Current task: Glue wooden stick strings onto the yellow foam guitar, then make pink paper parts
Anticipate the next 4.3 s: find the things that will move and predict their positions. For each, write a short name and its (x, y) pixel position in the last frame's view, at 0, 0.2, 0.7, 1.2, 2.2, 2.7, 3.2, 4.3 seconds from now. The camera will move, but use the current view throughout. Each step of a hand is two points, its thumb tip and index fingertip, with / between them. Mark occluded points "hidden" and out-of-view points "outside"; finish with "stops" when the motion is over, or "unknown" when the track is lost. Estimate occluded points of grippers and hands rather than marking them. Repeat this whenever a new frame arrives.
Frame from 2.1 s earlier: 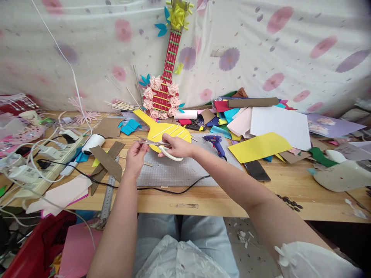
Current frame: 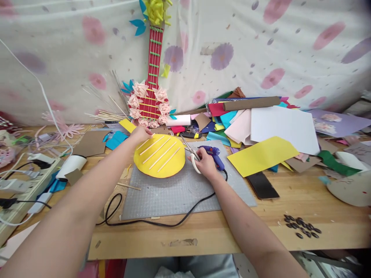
single wooden stick: (147, 141) (148, 141) (149, 145) (150, 145) (149, 145) (149, 146) stops
left hand: (152, 138)/(152, 136) (154, 138)/(154, 135) (154, 139)/(155, 137) (153, 140)/(153, 137) (151, 138)/(150, 134) (151, 141)/(150, 137) (151, 142)/(150, 138) (122, 161)/(125, 167)

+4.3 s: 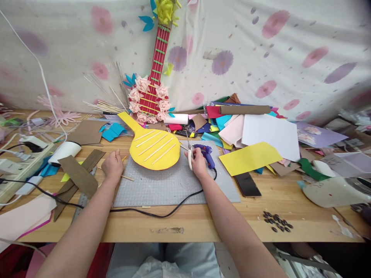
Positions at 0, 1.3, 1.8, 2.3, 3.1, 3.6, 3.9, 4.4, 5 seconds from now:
white-handled scissors: (190, 152) (192, 151) (190, 152) (189, 153) (185, 146) (184, 147) (184, 147) (186, 147) (192, 153)
left hand: (118, 151)/(120, 158) (115, 152)/(114, 153) (116, 152)/(117, 154) (117, 152)/(117, 153) (118, 151)/(118, 153) (130, 144)/(130, 142) (128, 144)/(128, 141) (130, 143)/(131, 142) (163, 151)/(154, 139)
right hand: (187, 153)/(192, 155) (190, 151)/(194, 153) (188, 153)/(193, 154) (188, 156)/(193, 155) (188, 152)/(190, 146) (184, 151)/(189, 148) (183, 149)/(189, 149) (183, 151)/(189, 149) (189, 157)/(196, 155)

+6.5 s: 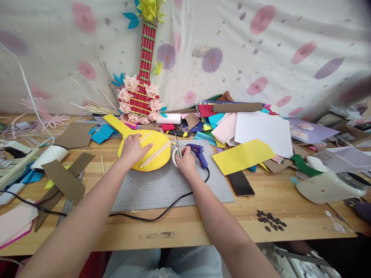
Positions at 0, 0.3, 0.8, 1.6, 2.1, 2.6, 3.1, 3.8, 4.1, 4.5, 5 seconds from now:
yellow foam guitar: (144, 148) (144, 148) (144, 148) (144, 148) (142, 149) (152, 109) stops
white-handled scissors: (177, 152) (176, 152) (177, 152) (182, 165) (179, 169) (179, 169) (179, 169) (176, 164) (174, 165) (164, 179) (164, 179)
bunch of wooden sticks: (154, 154) (158, 148) (151, 140) (123, 146) (100, 152) (103, 157) (107, 152) (117, 146) (102, 147) (74, 156) (62, 158)
short wooden stick: hidden hidden hidden hidden hidden hidden hidden (173, 153) (173, 153) (172, 156) (151, 155)
left hand: (152, 145)/(143, 136) (158, 153)/(150, 137) (143, 143)/(144, 139) unknown
right hand: (177, 155)/(182, 152) (176, 154)/(181, 153) (177, 154)/(182, 153) (178, 160)/(181, 160) (165, 141)/(163, 142) (176, 122)/(177, 120) (174, 125)/(177, 121) (181, 164)/(186, 158) (181, 162)/(184, 160) (176, 161)/(178, 161) (159, 159)/(157, 155)

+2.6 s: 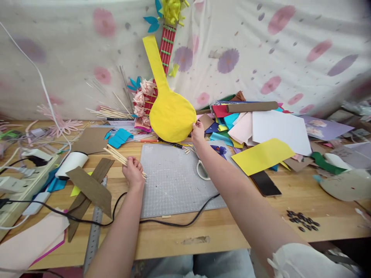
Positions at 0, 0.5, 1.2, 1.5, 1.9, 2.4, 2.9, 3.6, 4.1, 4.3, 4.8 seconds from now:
white-handled scissors: (202, 169) (202, 169) (201, 165) (205, 166) (201, 182) (201, 182) (194, 170) (197, 166) (196, 162) (195, 159) (202, 156)
bunch of wooden sticks: (123, 161) (127, 156) (136, 151) (123, 154) (96, 164) (86, 166) (132, 154) (138, 150) (144, 154) (154, 150) (178, 155)
short wooden stick: hidden hidden (195, 154) (195, 154) (196, 157) (178, 158) (145, 170) stops
left hand: (133, 157)/(133, 160) (133, 151)/(136, 156) (143, 154)/(145, 158) (131, 156)/(133, 160) (106, 162)/(111, 164) (102, 164)/(103, 167) (142, 153)/(142, 159) (142, 155)/(140, 158) (153, 154)/(152, 159) (159, 156)/(157, 161) (178, 162)/(176, 167)
right hand: (193, 122)/(194, 121) (190, 125)/(192, 122) (203, 165)/(206, 159) (204, 164)/(206, 161) (199, 162)/(200, 162) (180, 161)/(178, 157) (188, 165)/(188, 162) (195, 166)/(195, 159) (197, 161)/(197, 158) (198, 157)/(197, 155) (173, 166)/(170, 157)

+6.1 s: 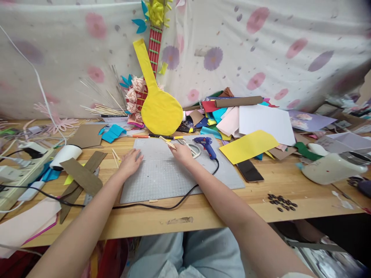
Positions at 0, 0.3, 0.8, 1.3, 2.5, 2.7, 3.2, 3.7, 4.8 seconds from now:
bunch of wooden sticks: (169, 144) (179, 140) (160, 139) (143, 130) (158, 149) stops
short wooden stick: (137, 154) (144, 149) hidden hidden hidden hidden hidden hidden hidden
folded pink paper: hidden hidden hidden hidden hidden hidden (187, 113) (187, 112) (161, 136)
left hand: (143, 156)/(142, 151) (145, 150)/(144, 147) (164, 145)/(163, 148) (149, 126)/(152, 132) (153, 144)/(153, 141) (144, 140)/(145, 139) (130, 139)/(136, 146) (130, 140)/(124, 138) (164, 135)/(156, 125)
right hand: (169, 146)/(172, 152) (169, 143)/(172, 151) (160, 146)/(165, 154) (160, 146)/(162, 146) (215, 114)/(213, 114) (207, 113)/(205, 113) (189, 113)/(188, 111) (192, 111)/(193, 113) (169, 106)/(169, 114)

